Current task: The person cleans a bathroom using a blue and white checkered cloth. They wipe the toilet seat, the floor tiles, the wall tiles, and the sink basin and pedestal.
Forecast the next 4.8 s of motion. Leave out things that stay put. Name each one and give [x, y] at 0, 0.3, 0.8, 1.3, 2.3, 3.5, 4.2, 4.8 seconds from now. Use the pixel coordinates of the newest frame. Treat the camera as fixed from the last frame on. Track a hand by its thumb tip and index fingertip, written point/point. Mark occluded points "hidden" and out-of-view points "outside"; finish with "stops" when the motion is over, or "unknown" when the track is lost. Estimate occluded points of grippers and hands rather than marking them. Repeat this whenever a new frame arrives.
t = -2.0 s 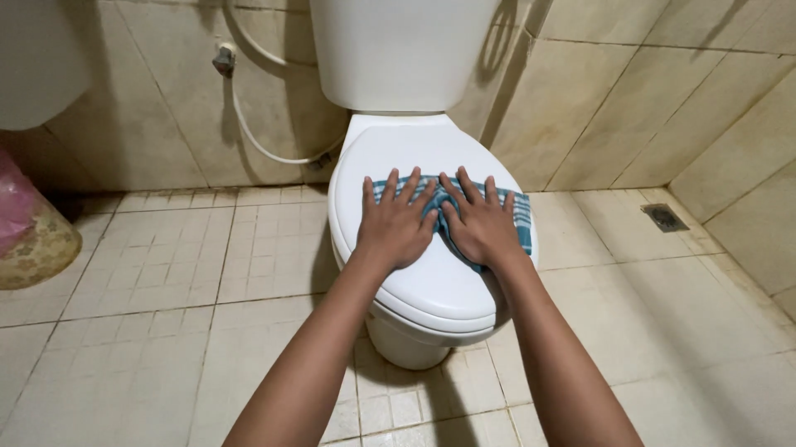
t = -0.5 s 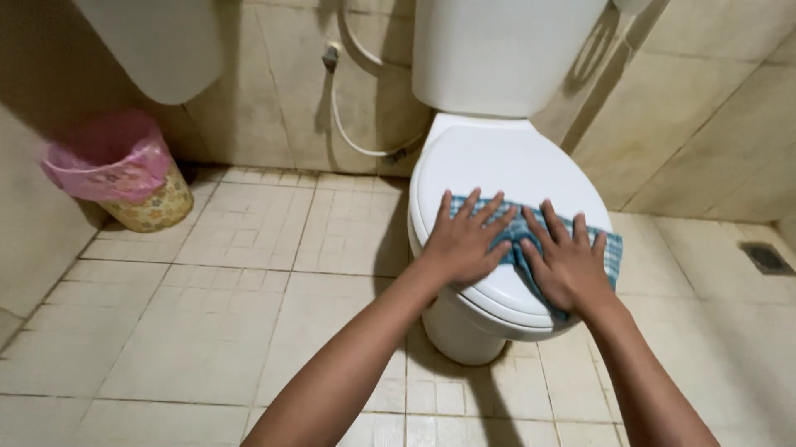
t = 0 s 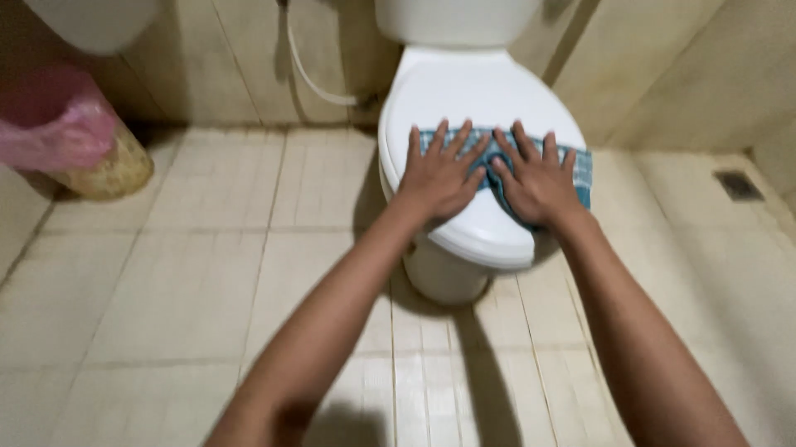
blue and white checkered cloth: [504, 168] [517, 238] [501, 341] [511, 355] [394, 389] [370, 349] [385, 360] [379, 350]
left hand: [482, 172]/[484, 135] [507, 252]/[527, 209] [495, 362]/[520, 332] [494, 360]/[495, 326] [327, 386]/[312, 356] [328, 393]/[311, 356] [323, 387]/[308, 352] [318, 382]/[298, 353]
right hand: [496, 164]/[499, 129] [521, 258]/[529, 214] [508, 365]/[528, 329] [498, 368]/[504, 340] [388, 425]/[366, 395] [355, 355]/[355, 329] [365, 365]/[368, 339] [365, 348]/[370, 324]

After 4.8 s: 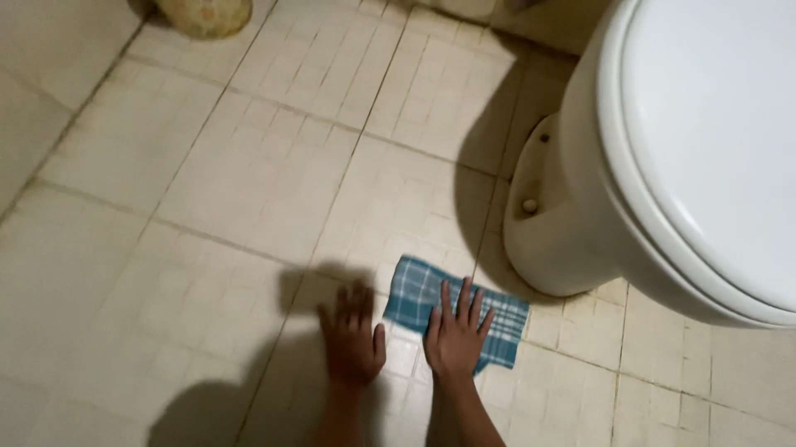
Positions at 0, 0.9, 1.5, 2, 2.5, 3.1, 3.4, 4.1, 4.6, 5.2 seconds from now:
blue and white checkered cloth: [456, 314] [466, 326] [460, 333] [455, 333] [455, 300] [440, 264] [417, 254] [397, 214] [381, 205] [384, 195]
left hand: [383, 327]/[369, 290] [382, 322]/[365, 288] [381, 324]/[363, 289] [381, 324]/[364, 289] [382, 323]/[365, 288] [385, 321]/[368, 285] [386, 313]/[369, 279] [392, 321]/[374, 285] [385, 307]/[369, 277] [387, 297]/[375, 277]
right hand: [442, 307]/[451, 281] [429, 336]/[419, 301] [413, 334]/[417, 297] [420, 314]/[434, 283] [421, 289]/[431, 257] [406, 263]/[398, 234] [390, 248]/[386, 218] [366, 209]/[365, 179] [348, 204]/[347, 173] [352, 193]/[348, 167]

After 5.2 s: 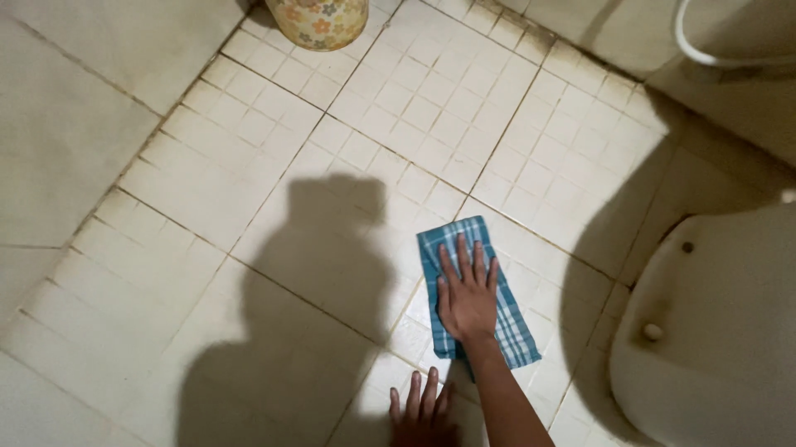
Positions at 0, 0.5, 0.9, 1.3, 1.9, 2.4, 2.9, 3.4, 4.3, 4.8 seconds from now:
blue and white checkered cloth: [473, 292] [475, 285] [463, 267] [468, 273] [461, 256] [464, 229] [455, 199] [400, 183] [359, 180] [360, 173]
left hand: [454, 406]/[445, 380] [448, 405]/[443, 378] [423, 379]/[417, 357] [414, 332]/[397, 294] [420, 330]/[404, 292] [417, 330]/[400, 291] [420, 332]/[402, 290] [425, 330]/[406, 287] [432, 329]/[416, 287] [432, 329]/[415, 287]
right hand: [437, 279]/[438, 247] [447, 260]/[457, 228] [429, 270]/[419, 235] [434, 257]/[439, 223] [429, 243]/[428, 209] [433, 229]/[420, 196] [420, 203]/[404, 173] [365, 203]/[339, 180] [317, 193]/[295, 162] [318, 184]/[294, 151]

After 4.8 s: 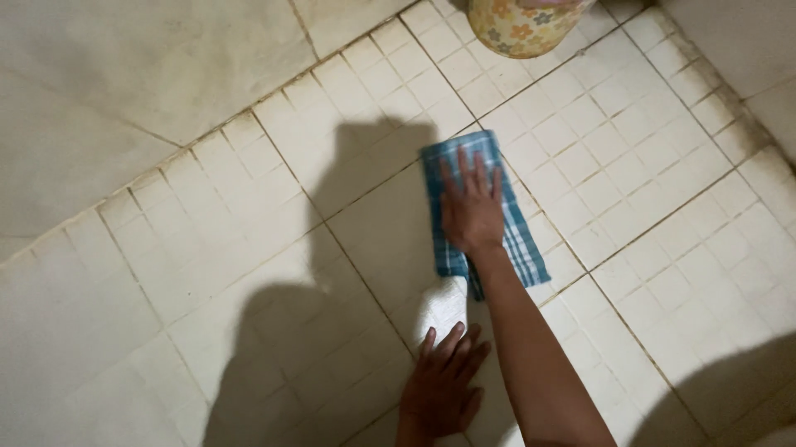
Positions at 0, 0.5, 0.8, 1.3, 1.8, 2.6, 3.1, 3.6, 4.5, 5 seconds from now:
blue and white checkered cloth: [480, 211] [461, 213] [457, 219] [473, 213] [565, 341] [599, 346] [597, 266] [506, 239] [465, 231] [469, 229]
left hand: [481, 395]/[483, 346] [482, 396]/[484, 345] [482, 395]/[482, 346] [475, 391]/[477, 340] [465, 380]/[466, 333] [467, 375]/[469, 331] [475, 384]/[474, 332] [478, 387]/[480, 338] [337, 285]/[311, 246] [339, 279]/[316, 239]
right hand: [436, 203]/[430, 164] [420, 216]/[406, 181] [414, 222]/[403, 192] [433, 205]/[425, 169] [546, 307]/[562, 275] [581, 311]/[595, 280] [559, 251]/[558, 215] [465, 239]/[453, 203] [433, 219]/[431, 182] [438, 216]/[434, 182]

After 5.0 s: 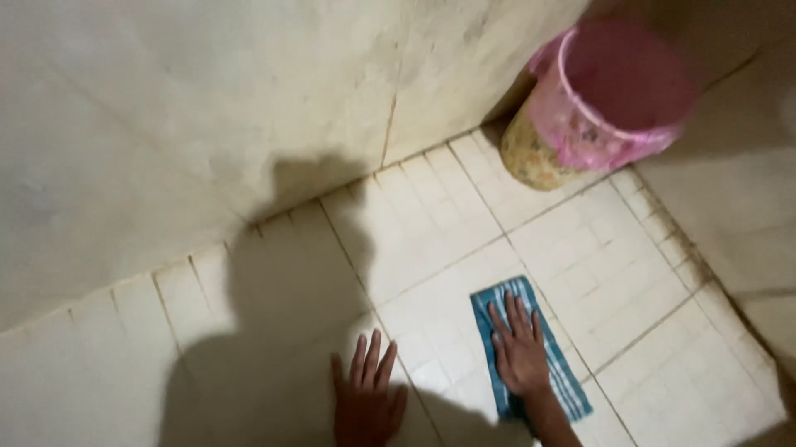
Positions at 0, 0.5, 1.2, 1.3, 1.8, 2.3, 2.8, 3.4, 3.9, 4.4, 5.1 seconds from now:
blue and white checkered cloth: [525, 351] [480, 301] [445, 266] [447, 275] [446, 266] [454, 256] [452, 249] [459, 258] [475, 263] [481, 265] [464, 266]
left hand: [405, 384]/[391, 343] [412, 381]/[398, 338] [420, 384]/[405, 342] [421, 383]/[406, 340] [423, 383]/[408, 340] [420, 379]/[405, 338] [420, 378]/[405, 337] [420, 381]/[405, 338] [419, 375]/[412, 338] stops
right hand: [496, 333]/[493, 301] [449, 282]/[447, 253] [412, 251]/[407, 220] [416, 266]/[410, 235] [417, 254]/[413, 222] [424, 239]/[425, 208] [425, 231]/[427, 200] [431, 234]/[434, 204] [449, 241]/[451, 211] [454, 245]/[456, 214] [434, 248]/[436, 216]

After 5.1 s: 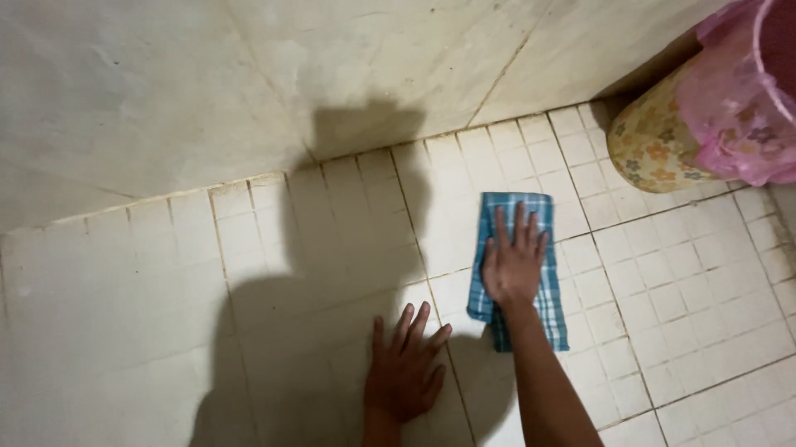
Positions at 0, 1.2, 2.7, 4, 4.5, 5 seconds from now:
blue and white checkered cloth: [517, 269] [494, 243] [431, 233] [496, 417] outside outside
left hand: [444, 369]/[446, 327] [446, 372]/[447, 326] [443, 375]/[447, 329] [440, 380]/[443, 336] [375, 393]/[368, 349] [332, 443]/[313, 402]
right hand: [489, 242]/[500, 208] [462, 233]/[458, 197] [392, 238]/[368, 213] [474, 387]/[494, 352] [438, 438]/[458, 404] outside/[400, 416]

